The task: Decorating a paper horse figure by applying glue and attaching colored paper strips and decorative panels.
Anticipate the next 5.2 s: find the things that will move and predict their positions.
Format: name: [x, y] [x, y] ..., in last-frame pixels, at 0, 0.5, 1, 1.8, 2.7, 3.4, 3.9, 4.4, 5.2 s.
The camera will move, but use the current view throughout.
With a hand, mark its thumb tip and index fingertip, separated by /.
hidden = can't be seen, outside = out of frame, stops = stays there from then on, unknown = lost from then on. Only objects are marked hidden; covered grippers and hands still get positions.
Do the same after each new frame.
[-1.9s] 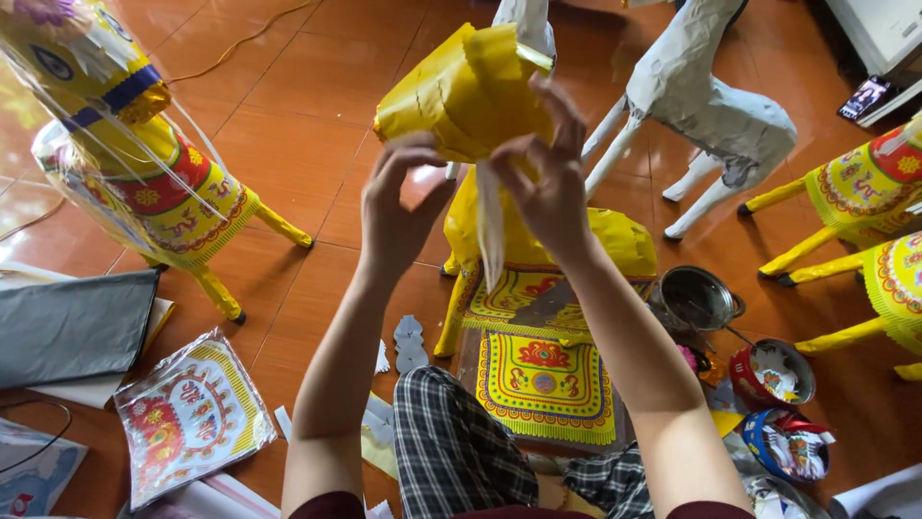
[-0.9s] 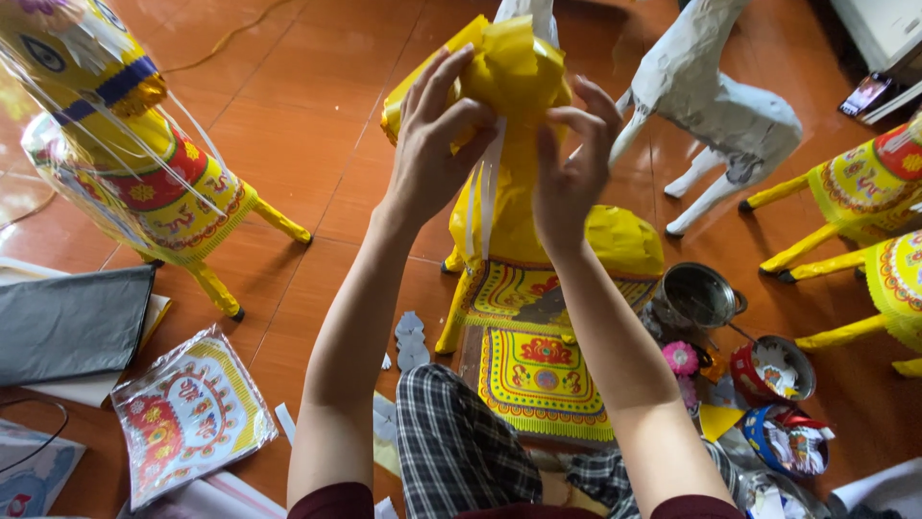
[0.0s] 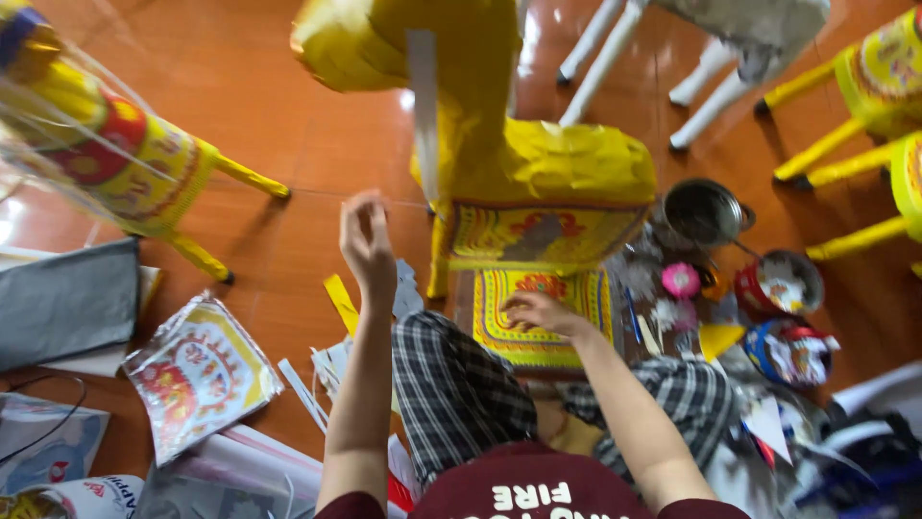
colorful paper ornament cutout: hidden hidden hidden hidden hidden [663, 285] [678, 263] [691, 244] [571, 302]
left hand: [377, 201]/[384, 198] [448, 313]/[462, 305] [455, 309]/[464, 301] [469, 309]/[486, 303] [556, 381]/[556, 357] [543, 362]/[539, 365] [528, 356]/[527, 357] [535, 348]/[533, 351] [558, 302]/[562, 299]
right hand: [507, 316]/[503, 310] [645, 331]/[643, 341] [768, 364]/[762, 376] [778, 370]/[775, 376] [573, 357]/[568, 343] [679, 289]/[678, 273] [657, 223]/[660, 238] [690, 245]/[677, 238] [596, 301]/[580, 283]

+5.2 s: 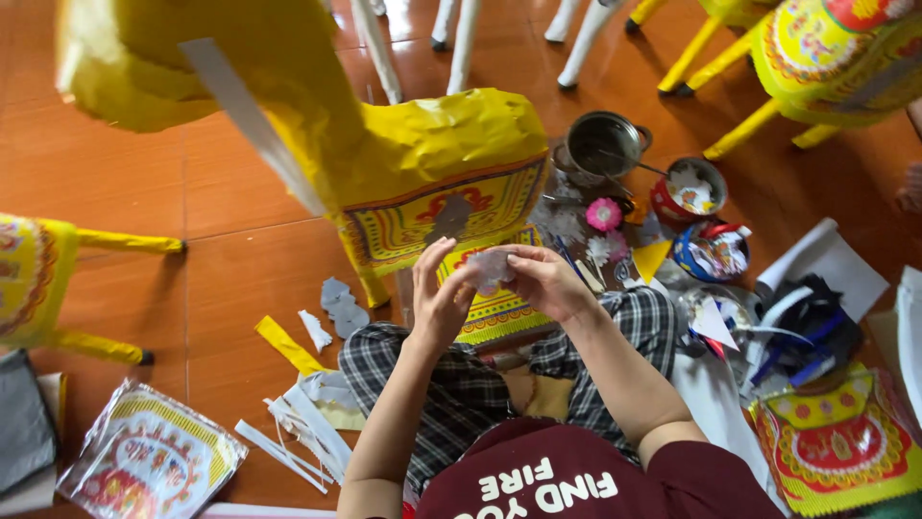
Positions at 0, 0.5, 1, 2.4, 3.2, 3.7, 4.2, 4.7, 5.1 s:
colorful paper ornament cutout: [488, 268] [445, 280] [451, 277] [261, 53] [249, 56] hidden hidden hidden hidden
left hand: [476, 272]/[477, 268] [434, 287]/[433, 289] [444, 297]/[438, 296] [268, 65]/outside [270, 91]/outside [178, 262]/[78, 246] outside [286, 446]/[288, 445] outside
right hand: [512, 259]/[493, 247] [445, 292]/[439, 283] [478, 252]/[464, 254] [246, 53]/[270, 55] [274, 40]/outside [499, 183]/[467, 157] [541, 314]/[523, 314] [534, 314]/[518, 315] [508, 320]/[493, 321]

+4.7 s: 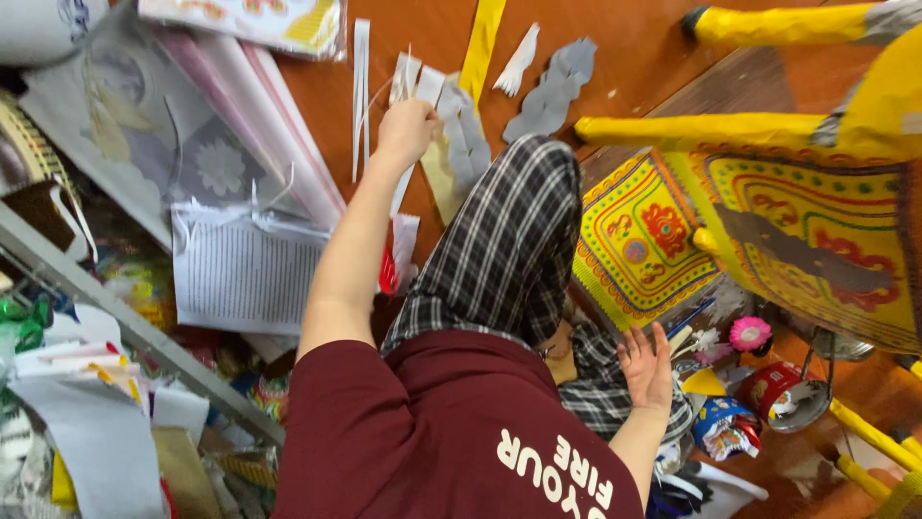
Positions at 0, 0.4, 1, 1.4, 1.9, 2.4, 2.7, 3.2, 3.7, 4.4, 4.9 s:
red fringed paper strip with white back: [396, 257] [390, 248] [574, 288] [632, 309] [629, 319] [793, 325] [768, 354] [592, 264] [584, 247] [592, 237] [598, 233]
thin glue stick: hidden hidden hidden hidden hidden hidden hidden [876, 359] [802, 342] [654, 288] [644, 248]
left hand: [432, 125]/[433, 127] [385, 232]/[381, 220] [608, 282]/[644, 273] [679, 319]/[708, 316] [612, 337]/[609, 331] [598, 290]/[605, 285] [715, 368]/[778, 316] [603, 300]/[593, 295] [602, 277]/[605, 267] [595, 268]/[584, 257] [594, 263]/[588, 254]
right hand: [673, 345]/[657, 321] [662, 324]/[645, 300] [669, 294]/[664, 267] [752, 370]/[781, 341] [763, 355]/[807, 346] [835, 348]/[853, 348] [787, 395]/[797, 381] [816, 349]/[849, 350] [773, 353]/[782, 345] [640, 328]/[651, 315] [645, 278]/[645, 261]

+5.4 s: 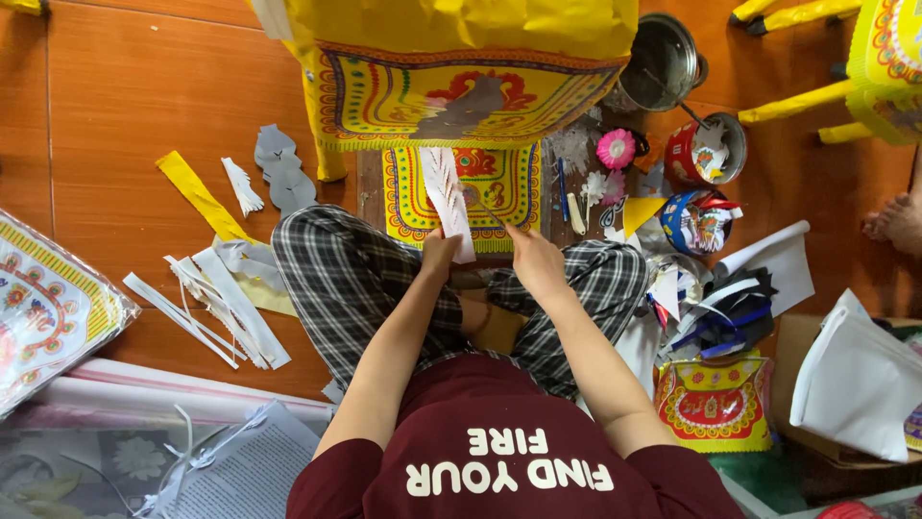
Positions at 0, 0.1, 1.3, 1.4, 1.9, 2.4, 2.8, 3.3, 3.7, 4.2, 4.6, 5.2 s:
red fringed paper strip with white back: [448, 202] [448, 203] [446, 199] [447, 198] [453, 203] [458, 200] [459, 202] [458, 200] [469, 198] [500, 244] [541, 312] [628, 252]
thin glue stick: [490, 213] [489, 204] [509, 269] [513, 275] [498, 284] [496, 269] [487, 249] [516, 224] [682, 126] hidden hidden hidden
left hand: [462, 237]/[454, 230] [466, 244]/[455, 230] [461, 240]/[456, 229] [459, 238]/[456, 226] [462, 217]/[461, 226] [462, 252]/[471, 244] [466, 261]/[466, 242] [464, 256]/[465, 240] [467, 241]/[462, 230] [475, 246]/[485, 233] [506, 350]/[512, 257] [447, 290]/[430, 257]
right hand: [518, 242]/[507, 225] [519, 236]/[506, 218] [544, 296]/[523, 277] [548, 305]/[529, 287] [538, 316]/[515, 296] [537, 298]/[516, 279] [526, 279]/[506, 263] [556, 258]/[549, 237] [686, 156]/[681, 136] [520, 267]/[516, 263] [567, 338]/[569, 344] [891, 273]/[919, 254]

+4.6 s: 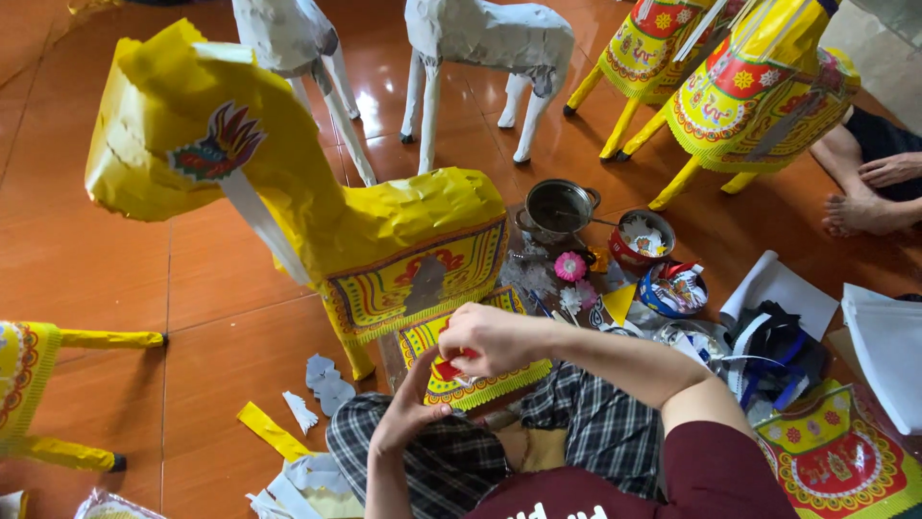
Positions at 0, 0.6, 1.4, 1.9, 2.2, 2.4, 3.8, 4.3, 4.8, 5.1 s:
red fringed paper strip with white back: [452, 363] [425, 285] [365, 140] [340, 9] [345, 22] [352, 28] [322, 85] [310, 94] [309, 94] [299, 101]
left hand: [454, 411]/[439, 348] [374, 363]/[356, 346] [218, 225]/[193, 201] [198, 65]/[190, 40] [203, 55]/[196, 31] [220, 64]/[209, 37] [205, 74]/[207, 61] [200, 74]/[197, 58] [190, 80]/[186, 62] [185, 80]/[184, 67]
right hand: [456, 361]/[458, 363] [500, 226]/[500, 215] [480, 92]/[463, 64] outside outside outside [430, 135]/[425, 126] [395, 176]/[387, 165] [409, 151]/[405, 144] [374, 188]/[371, 180]

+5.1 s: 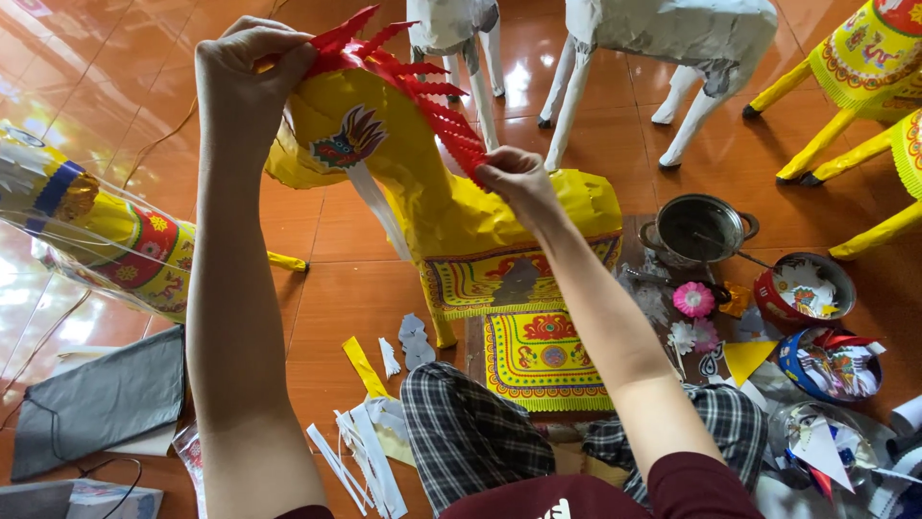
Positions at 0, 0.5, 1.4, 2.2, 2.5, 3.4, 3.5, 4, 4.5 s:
yellow paper horse: [458, 216] [458, 216] [458, 216] [458, 216] [458, 216] [458, 216] [458, 216] [458, 216] [499, 182]
red fringed paper strip with white back: [411, 79] [412, 78] [408, 72] [362, 84] [349, 94] [360, 98] [369, 120] stops
left hand: [312, 52]/[312, 40] [317, 54]/[314, 39] [308, 47]/[309, 33] [307, 65]/[304, 44] [293, 58]/[277, 27] [302, 62]/[296, 25] [285, 73]/[260, 25] [464, 332]/[451, 302] [502, 348]/[507, 324]
right hand: [479, 171]/[478, 162] [451, 180]/[450, 170] [444, 181]/[441, 170] [440, 183]/[442, 153] [455, 176]/[462, 136] [450, 196]/[456, 158] [475, 202]/[483, 165] [523, 383]/[525, 372] [453, 297]/[476, 249]

